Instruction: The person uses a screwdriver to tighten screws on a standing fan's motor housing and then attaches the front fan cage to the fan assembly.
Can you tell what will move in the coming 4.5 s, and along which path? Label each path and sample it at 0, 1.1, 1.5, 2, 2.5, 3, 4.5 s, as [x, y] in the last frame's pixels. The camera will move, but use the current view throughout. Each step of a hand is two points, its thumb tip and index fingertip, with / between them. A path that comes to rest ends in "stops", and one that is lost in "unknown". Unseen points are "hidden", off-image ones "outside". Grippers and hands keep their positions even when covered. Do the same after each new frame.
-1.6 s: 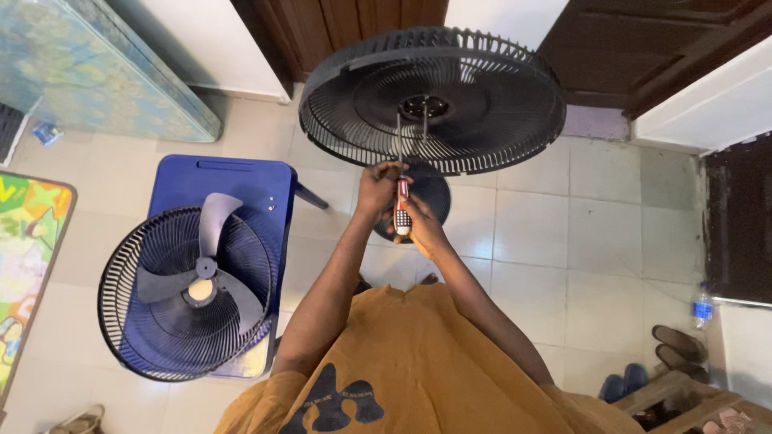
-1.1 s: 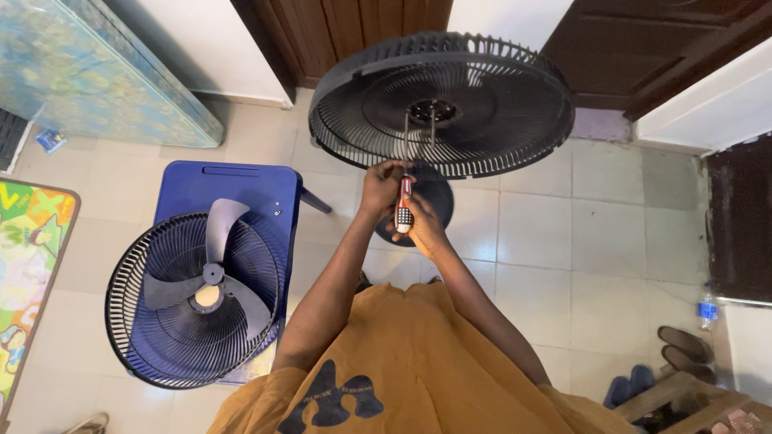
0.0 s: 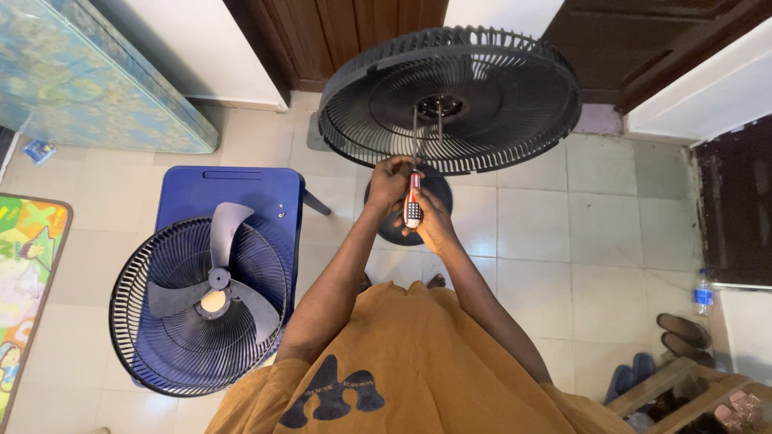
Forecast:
red and white handled screwdriver: [415, 190] [413, 190] [405, 187] [400, 187] [398, 188] stops
left hand: [409, 163]/[418, 163] [406, 161]/[415, 161] [403, 159]/[414, 160] [407, 151]/[404, 150] [409, 146]/[403, 158] [407, 148]/[398, 162] [396, 156]/[405, 163]
right hand: [419, 188]/[403, 190] [422, 187]/[402, 188] [414, 186]/[402, 185] [398, 186]/[394, 186] [408, 185]/[387, 187] [405, 180]/[394, 188] [444, 148]/[474, 129]

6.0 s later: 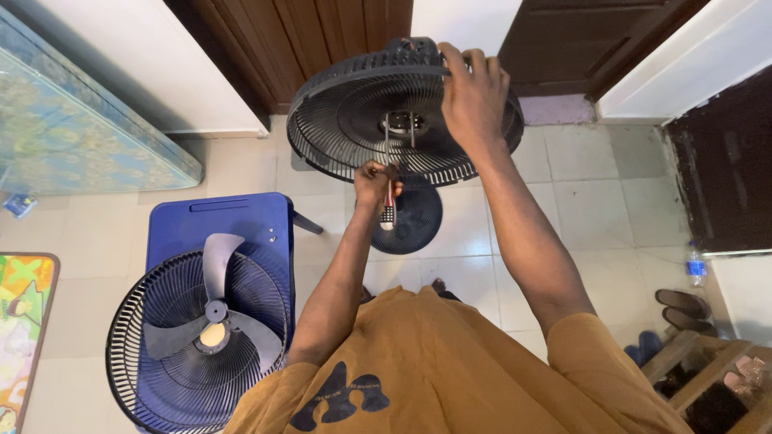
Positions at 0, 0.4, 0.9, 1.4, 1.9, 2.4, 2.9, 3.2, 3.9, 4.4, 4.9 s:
left hand: [394, 161]/[385, 171] [387, 157]/[397, 164] [397, 187]/[383, 165] [388, 183]/[363, 152] [386, 186]/[385, 186] [383, 188]/[379, 196] [385, 186]/[374, 190] [389, 186]/[381, 195] [385, 181]/[373, 189] [383, 184]/[379, 198] [382, 186]/[387, 195]
right hand: [450, 80]/[443, 47] [450, 77]/[443, 47] [450, 74]/[445, 42] [453, 74]/[450, 41] [455, 70]/[463, 47] stops

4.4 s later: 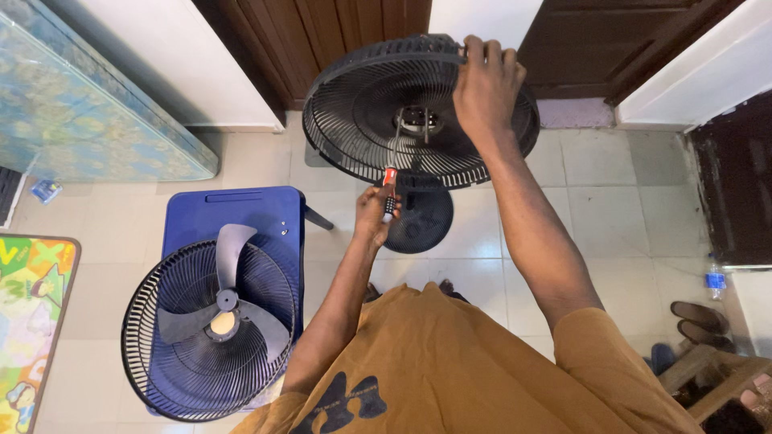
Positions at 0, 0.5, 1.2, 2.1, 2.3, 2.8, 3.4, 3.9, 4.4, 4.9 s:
right hand: [465, 67]/[469, 45] [467, 66]/[471, 44] [466, 70]/[472, 45] [468, 65]/[472, 47] [470, 65]/[474, 46] [469, 68]/[469, 44] [470, 68]/[471, 45] [468, 68]/[464, 43] [476, 69]/[472, 59] [473, 72]/[472, 61]

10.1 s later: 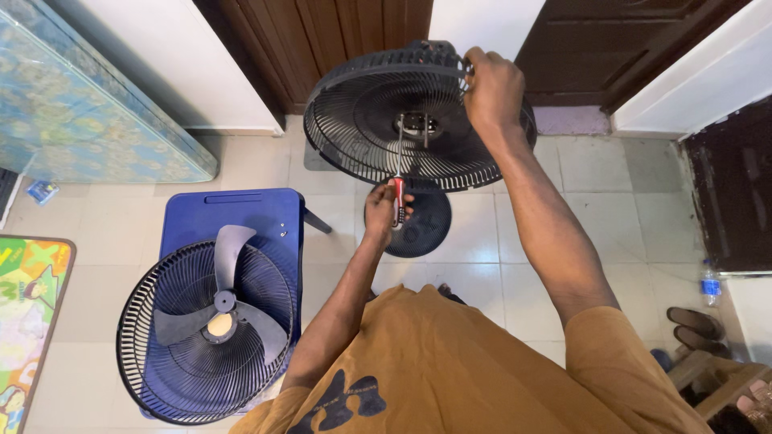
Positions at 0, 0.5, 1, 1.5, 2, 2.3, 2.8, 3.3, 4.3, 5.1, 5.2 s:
red and white handled screwdriver: [398, 188] [400, 200] [396, 223] [395, 234] [401, 238] [397, 241] [362, 255] [293, 292] [254, 345] [267, 314] [273, 307]
black rear fan cage: [419, 119] [421, 120] [426, 124] [413, 158] [372, 184] [352, 195] [310, 222] [253, 264] [217, 322] [186, 323] [186, 323]
small silver screw: hidden hidden [402, 146] [400, 156] [405, 164] [395, 165] [336, 184] [232, 235] [166, 326] [191, 268] [206, 262]
left hand: [391, 180]/[401, 190] [392, 194]/[404, 200] [387, 221]/[400, 223] [386, 233]/[401, 233] [392, 239]/[405, 236] [388, 242]/[401, 239] [354, 259]/[364, 253] [286, 296]/[295, 292] [251, 351]/[258, 342] [264, 316]/[271, 312] [270, 309]/[277, 306]
right hand: [472, 75]/[471, 66] [474, 76]/[471, 64] [485, 90]/[478, 73] [494, 120]/[489, 99] [448, 151]/[456, 140] [429, 159]/[436, 151] [394, 176]/[396, 173] [332, 216]/[332, 211] [271, 270]/[274, 263] [221, 258]/[224, 256] [230, 253]/[234, 253]

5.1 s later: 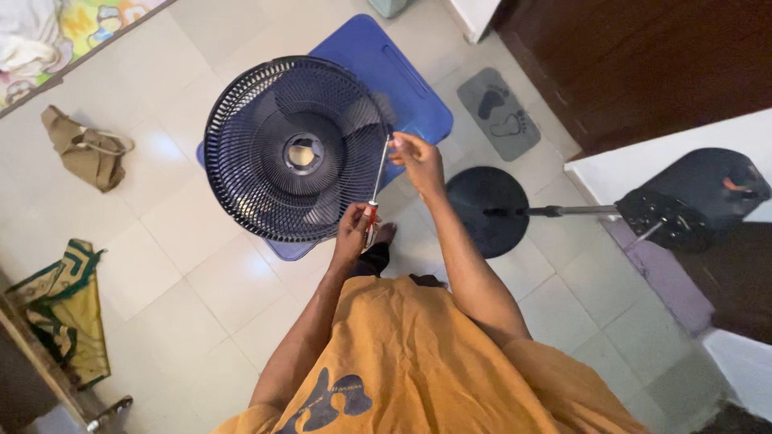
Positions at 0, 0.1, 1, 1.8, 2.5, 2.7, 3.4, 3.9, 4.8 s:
red and white handled screwdriver: [372, 209] [378, 207] [384, 195] [389, 184] [473, 195] [542, 227] [636, 237] [637, 240] [647, 235]
small silver screw: [390, 137] [400, 145] [437, 122] [428, 114] [424, 128] stops
left hand: [370, 210]/[374, 209] [377, 207]/[380, 208] [381, 194]/[384, 201] [388, 182]/[391, 187] [461, 209]/[470, 202] [509, 241]/[536, 227] [617, 199]/[618, 215] [620, 213]/[622, 216] [628, 216]/[624, 214]
right hand: [398, 139]/[394, 134] [404, 141]/[401, 139] [437, 124]/[436, 121] [429, 127]/[431, 118] [469, 199]/[464, 192] [537, 232]/[541, 217] [618, 212]/[622, 225] [627, 220]/[630, 225] [623, 214]/[638, 224]

